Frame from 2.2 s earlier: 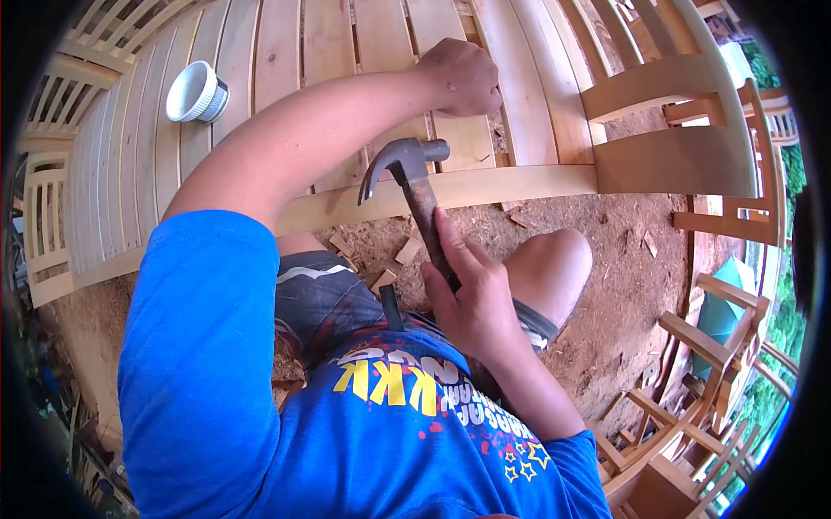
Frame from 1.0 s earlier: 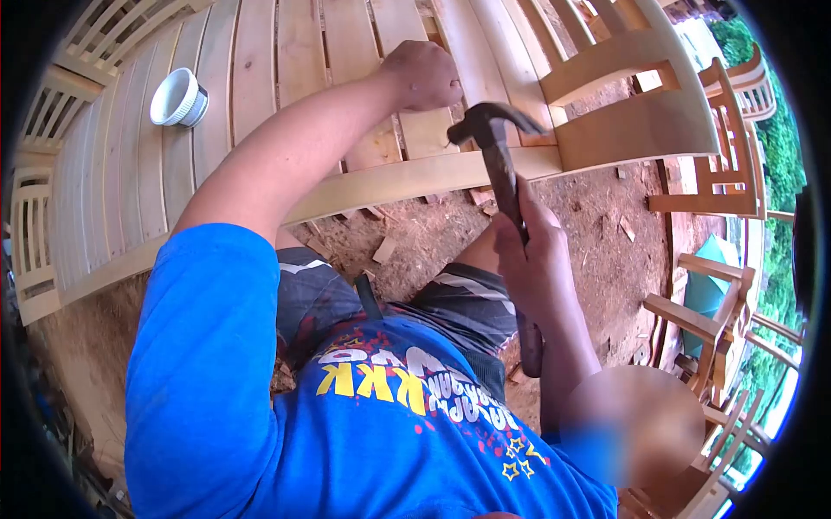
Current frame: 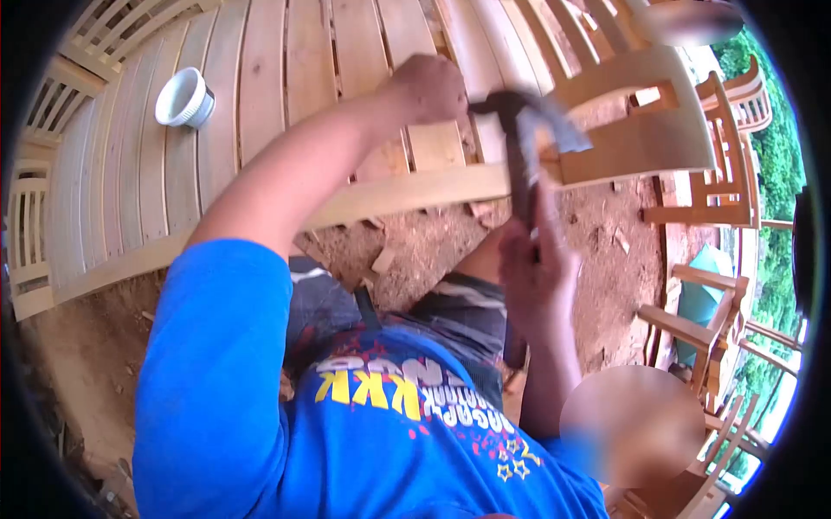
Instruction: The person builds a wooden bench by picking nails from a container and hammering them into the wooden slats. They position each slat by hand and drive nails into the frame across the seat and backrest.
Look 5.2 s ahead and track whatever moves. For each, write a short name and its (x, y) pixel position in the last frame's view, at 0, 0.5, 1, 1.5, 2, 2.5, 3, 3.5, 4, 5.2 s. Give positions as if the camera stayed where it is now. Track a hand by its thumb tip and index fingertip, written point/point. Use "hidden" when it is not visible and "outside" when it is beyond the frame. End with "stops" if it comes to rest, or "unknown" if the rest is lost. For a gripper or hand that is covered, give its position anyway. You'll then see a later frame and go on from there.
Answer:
claw hammer with wooden handle: (525, 195) (543, 194) (518, 238) (547, 251) (555, 237) (552, 233) (548, 234) (551, 236) (559, 252) (558, 228)
pale pinkish wooden slat: (474, 62) (474, 62) (474, 62) (485, 73) (484, 70) (478, 76) (473, 73) (469, 73) (465, 46) (465, 46)
orange-tinted wooden slat: (512, 58) (512, 58) (512, 58) (512, 58) (512, 58) (512, 58) (512, 58) (512, 58) (519, 59) (528, 48)
left hand: (454, 102)/(440, 102) (454, 97)/(441, 98) (466, 68)/(452, 54) (474, 50)/(443, 46) (490, 59)/(451, 28) (493, 65)/(444, 28) (490, 61)/(446, 37) (490, 63)/(478, 48) (543, 107)/(533, 82) (521, 117)/(537, 123)
right hand: (520, 238)/(542, 189) (516, 241)/(543, 193) (511, 267)/(526, 227) (540, 278)/(553, 250) (547, 263)/(557, 237) (546, 259)/(552, 230) (539, 261)/(547, 236) (545, 267)/(552, 241) (551, 276)/(565, 245) (551, 254)/(565, 220)

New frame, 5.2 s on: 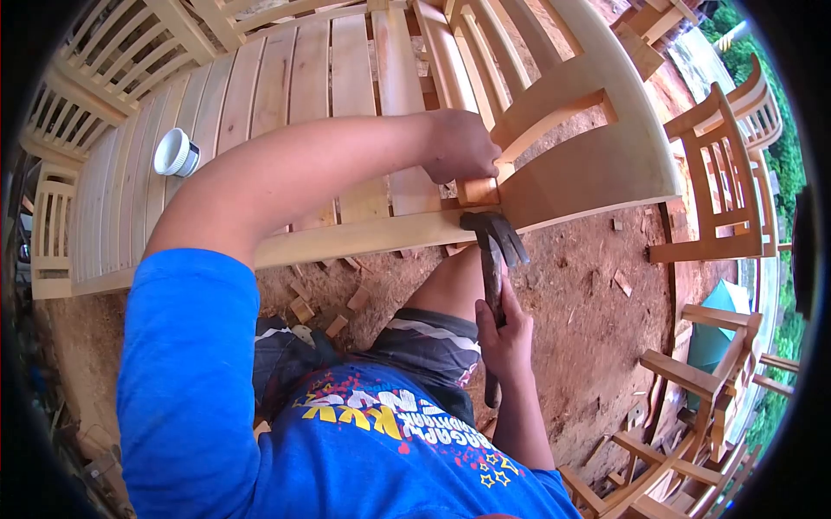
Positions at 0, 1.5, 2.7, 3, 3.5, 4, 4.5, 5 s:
claw hammer with wooden handle: (492, 279) (494, 276) (495, 258) (493, 300) (493, 278) (501, 273) stops
orange-tinted wooden slat: (454, 88) (447, 100) (447, 100) (451, 103) (458, 100) (451, 98) (443, 108) (443, 108)
left hand: (450, 163)/(471, 167) (432, 180)/(487, 168) (438, 191)/(484, 157) (440, 192)/(482, 156) (437, 193)/(481, 156) (438, 191)/(483, 155) (438, 172)/(453, 122) (403, 151)/(396, 126)
right hand: (482, 306)/(501, 269) (480, 304)/(496, 275) (483, 280)/(502, 250) (481, 324)/(504, 292) (483, 298)/(504, 265) stops

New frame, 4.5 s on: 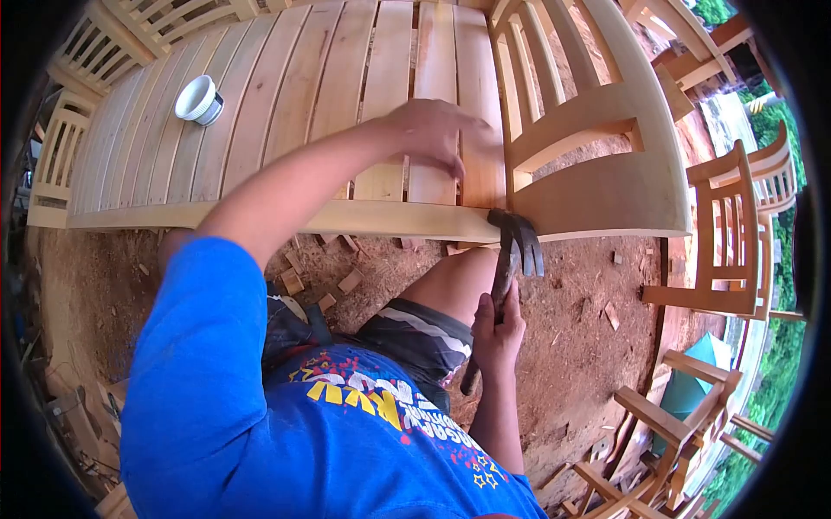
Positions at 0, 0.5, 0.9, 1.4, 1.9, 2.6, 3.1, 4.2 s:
claw hammer with wooden handle: (503, 275) (502, 277) (477, 277) (387, 234) (388, 237) (399, 242) (447, 289) (497, 258)
pale pinkish wooden slat: (435, 88) (435, 88) (434, 103) (434, 109) (435, 110) (434, 106) (435, 113) (435, 113)
left hand: (459, 168)/(482, 123) (429, 140)/(426, 115) (419, 163)/(425, 120) (422, 162)/(425, 123) (422, 161)/(425, 123) (421, 159)/(426, 123) (447, 350)/(440, 302) (407, 174)/(416, 172)
right hand: (485, 297)/(507, 274) (484, 296)/(507, 270) (464, 320)/(487, 270) (391, 292)/(396, 232) (391, 292)/(398, 233) (398, 300)/(413, 240) (418, 338)/(423, 319) (471, 305)/(516, 250)

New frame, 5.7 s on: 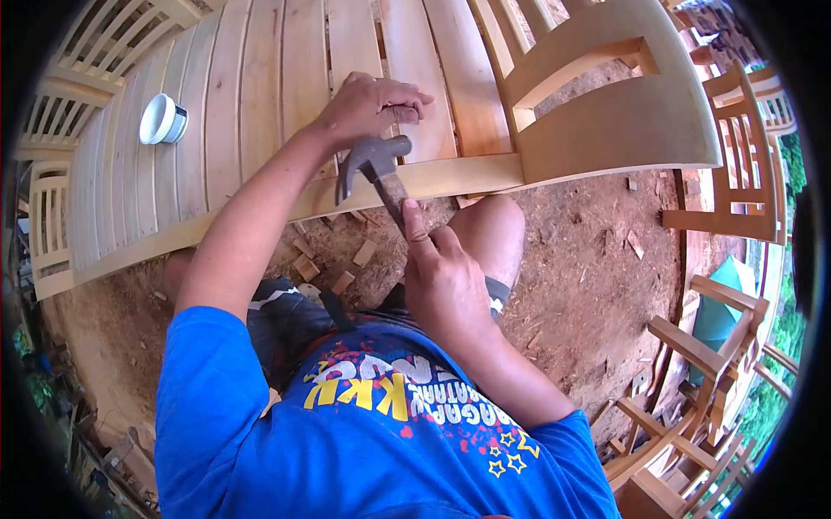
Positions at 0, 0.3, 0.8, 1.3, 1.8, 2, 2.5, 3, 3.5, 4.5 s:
claw hammer with wooden handle: (399, 210) (400, 212) (516, 233) (546, 198) (511, 197) (548, 169) (604, 173) (527, 189) (479, 235) (452, 225)
left hand: (415, 117)/(411, 111) (414, 115)/(411, 111) (439, 140)/(443, 136) (443, 146)/(451, 131) (439, 149)/(451, 128) (439, 151)/(451, 132) (414, 101)/(423, 88) (415, 101)/(423, 87) (392, 146)/(400, 137) (187, 191)/(187, 179)
right hand: (419, 265)/(414, 199) (421, 266)/(414, 201) (500, 282)/(526, 223) (520, 263)/(550, 186) (508, 235)/(520, 182) (526, 238)/(557, 163) (550, 243)/(599, 168) (517, 244)/(543, 176) (466, 271)/(485, 223) (456, 267)/(458, 206)

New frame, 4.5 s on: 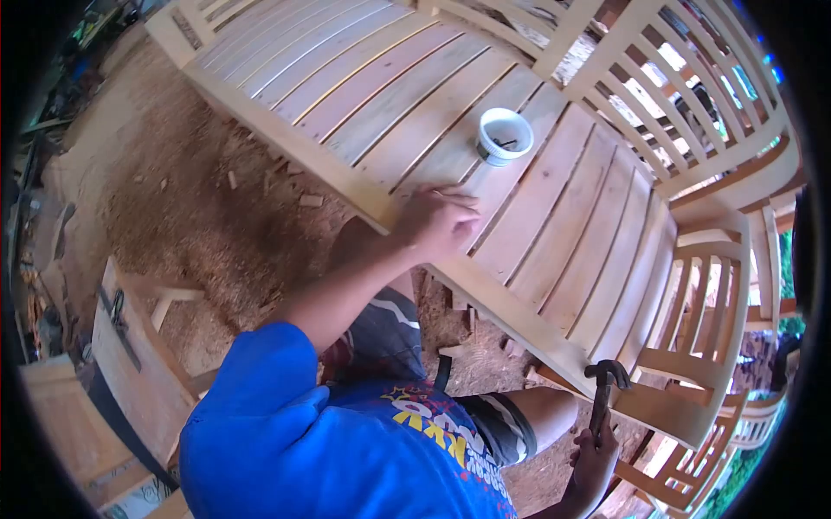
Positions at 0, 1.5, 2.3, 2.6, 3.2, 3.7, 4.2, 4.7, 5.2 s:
claw hammer with wooden handle: (599, 415) (605, 400) (610, 398) (610, 398) (604, 401) (571, 447) (650, 463) (651, 448) (635, 432)
small metal nail: hidden hidden hidden (605, 256) (611, 313) (614, 320) (629, 375) stops
left hand: (472, 222)/(478, 213) (505, 137)/(505, 140) (553, 137)/(551, 129) (603, 256)/(607, 251) (612, 315)/(608, 311) (616, 323)/(616, 315) (629, 380)/(630, 374) stops
right hand: (586, 436)/(606, 408) (592, 418)/(608, 403) (602, 423)/(614, 401) (601, 425)/(616, 401) (594, 426)/(612, 402) (562, 463)/(578, 442) (632, 478)/(647, 460) (633, 463)/(653, 442) (619, 450)/(650, 426)

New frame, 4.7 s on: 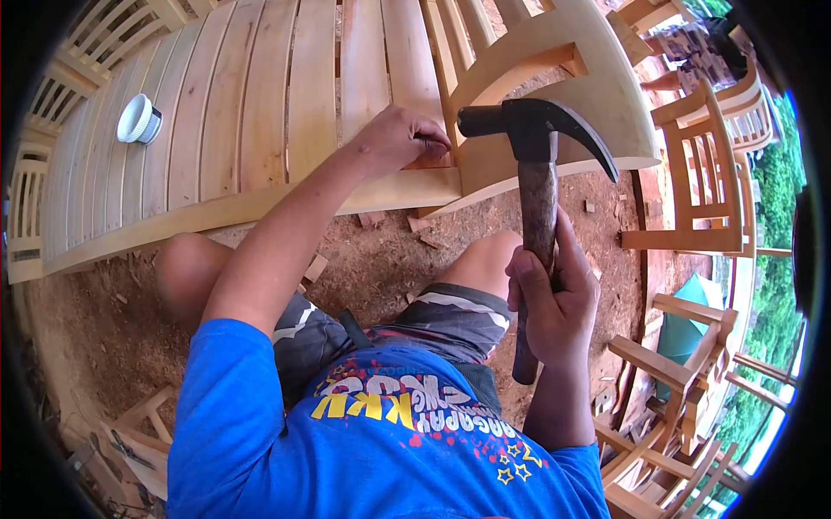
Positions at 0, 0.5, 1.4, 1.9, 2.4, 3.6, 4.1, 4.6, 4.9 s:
claw hammer with wooden handle: (539, 214) (486, 207) (484, 240) (461, 253) (462, 249) (402, 205) stops
left hand: (439, 152)/(447, 146) (437, 156)/(440, 150) (429, 103)/(421, 95) (439, 77)/(389, 58) (438, 75)/(392, 56) (438, 99)/(437, 74) stops
right hand: (520, 261)/(541, 201) (491, 250)/(506, 182) (481, 283)/(500, 226) (457, 296)/(479, 243) (457, 292)/(483, 238) (404, 247)/(412, 183) (408, 249)/(410, 184) stops

